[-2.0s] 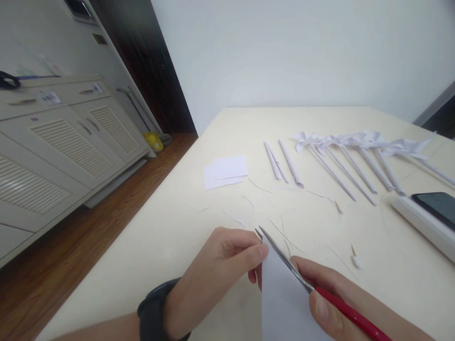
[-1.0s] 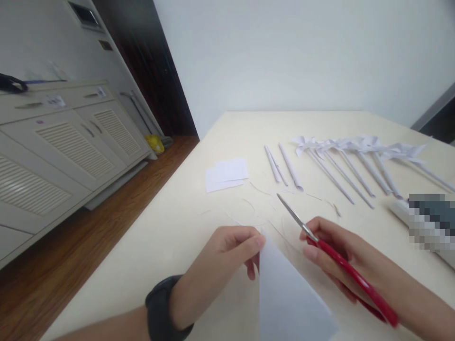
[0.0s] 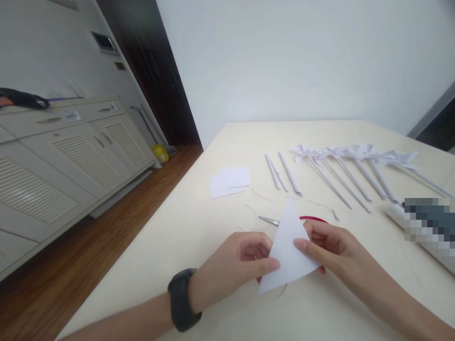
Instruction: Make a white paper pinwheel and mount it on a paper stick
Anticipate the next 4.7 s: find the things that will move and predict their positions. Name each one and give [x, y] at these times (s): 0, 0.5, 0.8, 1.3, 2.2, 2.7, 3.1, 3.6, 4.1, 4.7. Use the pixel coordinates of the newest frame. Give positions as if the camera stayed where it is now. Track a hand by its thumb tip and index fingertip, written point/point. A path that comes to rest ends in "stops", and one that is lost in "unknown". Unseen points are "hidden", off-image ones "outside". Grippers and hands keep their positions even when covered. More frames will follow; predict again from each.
white folded paper square: [290, 254] [295, 241] [298, 240] [297, 249] [286, 242] [270, 238] [242, 210] [256, 234] [244, 236] [240, 231]
left hand: [283, 263]/[276, 266] [281, 262]/[275, 264] [283, 277]/[278, 266] [279, 278]/[283, 251] [282, 262]/[288, 254] [276, 252]/[277, 247] [257, 225]/[254, 227] [282, 256]/[285, 256] [282, 261]/[281, 266] [282, 261]/[282, 269]
right hand: [296, 240]/[301, 254] [307, 228]/[317, 247] [308, 228]/[320, 246] [305, 232]/[312, 246] [291, 271]/[285, 267] [301, 263]/[310, 267] [310, 241]/[315, 244] [291, 266]/[308, 271] [289, 272]/[304, 280] [291, 261]/[294, 272]

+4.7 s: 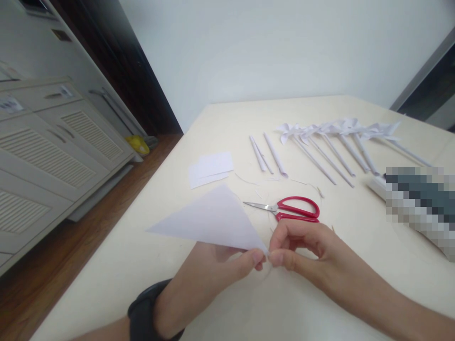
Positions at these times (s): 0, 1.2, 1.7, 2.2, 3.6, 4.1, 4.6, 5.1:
red-handled scissors: [282, 209] [311, 221] [288, 266] [283, 265] [277, 264] [291, 232] [288, 215] [288, 215]
white folded paper square: [215, 223] [193, 206] [196, 213] [195, 215] [192, 219] [202, 221] [233, 243] [235, 248]
left hand: [262, 249]/[262, 259] [240, 225]/[235, 241] [242, 230]/[237, 247] [247, 234]/[242, 246] [244, 235]/[238, 256] [250, 240]/[246, 257] [273, 290]/[274, 306] [271, 297]/[276, 312]
right hand: [272, 248]/[275, 258] [313, 235]/[303, 248] [275, 292]/[273, 300] [281, 284]/[279, 301] [267, 271]/[283, 306] [279, 253]/[299, 259] [296, 220]/[293, 218] [296, 221]/[296, 219]

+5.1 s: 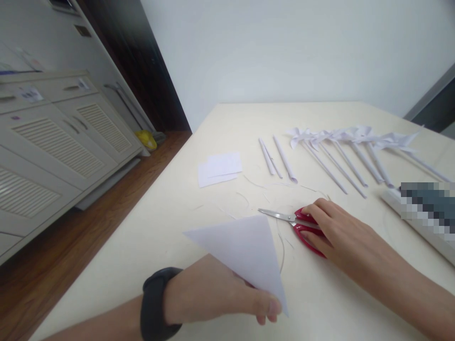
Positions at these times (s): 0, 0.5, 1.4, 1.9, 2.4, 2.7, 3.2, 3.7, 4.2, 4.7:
white folded paper square: [245, 252] [246, 253] [248, 255] [252, 261] [270, 231] [275, 225] [273, 235] [270, 252] [272, 254] [274, 259]
left hand: [283, 306]/[288, 323] [286, 304]/[285, 322] [284, 309]/[287, 330] [289, 329]/[287, 333] [283, 273]/[287, 265] [253, 208]/[269, 221] [252, 213]/[275, 214] [264, 253]/[269, 237] [260, 249]/[268, 225] [264, 244]/[278, 240]
right hand: [305, 229]/[305, 226] [305, 230]/[307, 227] [305, 227]/[302, 224] [285, 276]/[285, 284] [290, 250]/[302, 262] [295, 249]/[307, 260] [294, 236]/[314, 254] [293, 245]/[293, 238] [293, 249]/[283, 248] [301, 242]/[284, 235]

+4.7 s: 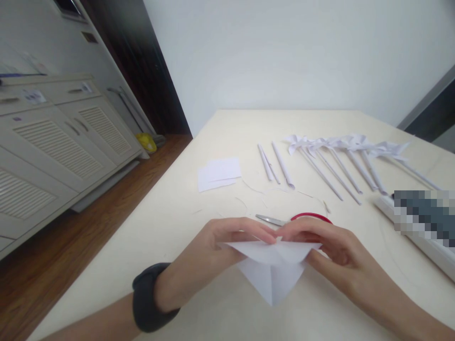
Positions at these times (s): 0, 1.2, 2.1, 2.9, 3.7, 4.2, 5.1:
white folded paper square: [272, 264] [272, 273] [273, 298] [275, 295] [271, 281] [273, 281] [310, 258]
left hand: [262, 249]/[275, 246] [268, 259]/[269, 262] [273, 277]/[264, 287] [274, 276]/[270, 284] [268, 260]/[255, 270] [269, 258]/[261, 262] [254, 240]/[249, 247]
right hand: [298, 248]/[281, 240] [291, 263]/[293, 272] [293, 268]/[300, 277] [290, 277]/[288, 278] [303, 256]/[317, 266] [286, 269]/[295, 268] [317, 237]/[335, 246]

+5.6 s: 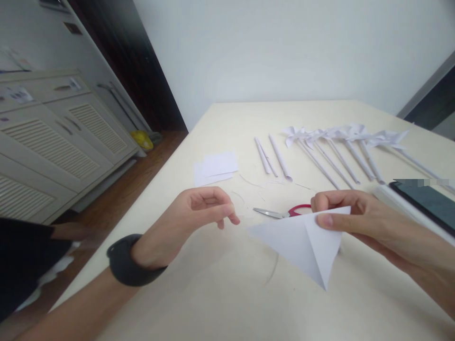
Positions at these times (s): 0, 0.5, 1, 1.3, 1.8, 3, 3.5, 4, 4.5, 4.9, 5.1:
white folded paper square: [310, 242] [277, 265] [279, 254] [273, 231] [269, 231] [268, 252] [265, 252] [265, 244] [268, 254] [274, 249] [276, 248]
left hand: [236, 205]/[234, 215] [277, 311]/[280, 241] [276, 286]/[282, 230] [269, 253]/[265, 210] [238, 219]/[242, 203] [271, 250]/[269, 234] [266, 235]/[273, 222] [263, 245]/[260, 210] [267, 253]/[267, 221] [272, 273]/[278, 231] [271, 280]/[275, 245]
right hand: [314, 218]/[334, 228] [283, 247]/[300, 249] [301, 220]/[303, 246] [297, 237]/[279, 241] [287, 246]/[270, 220] [280, 250]/[274, 242] [298, 252]/[265, 239] [301, 262]/[259, 231] [275, 253]/[276, 249] [279, 242]/[286, 248] [280, 243]/[288, 251]

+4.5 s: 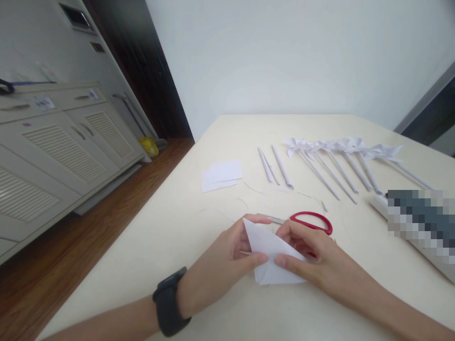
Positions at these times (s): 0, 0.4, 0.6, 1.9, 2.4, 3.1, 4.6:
white folded paper square: [272, 256] [278, 252] [279, 251] [283, 250] [282, 240] [276, 228] [299, 271]
left hand: [271, 254]/[270, 225] [275, 273]/[281, 235] [275, 280]/[278, 248] [273, 274]/[270, 275] [266, 257]/[257, 266] [264, 249]/[253, 259] [270, 278]/[259, 280]
right hand: [278, 255]/[279, 252] [282, 245]/[288, 251] [282, 246]/[290, 254] [282, 257]/[283, 259] [292, 236]/[303, 248] [296, 230]/[314, 248] [281, 268]/[279, 259]

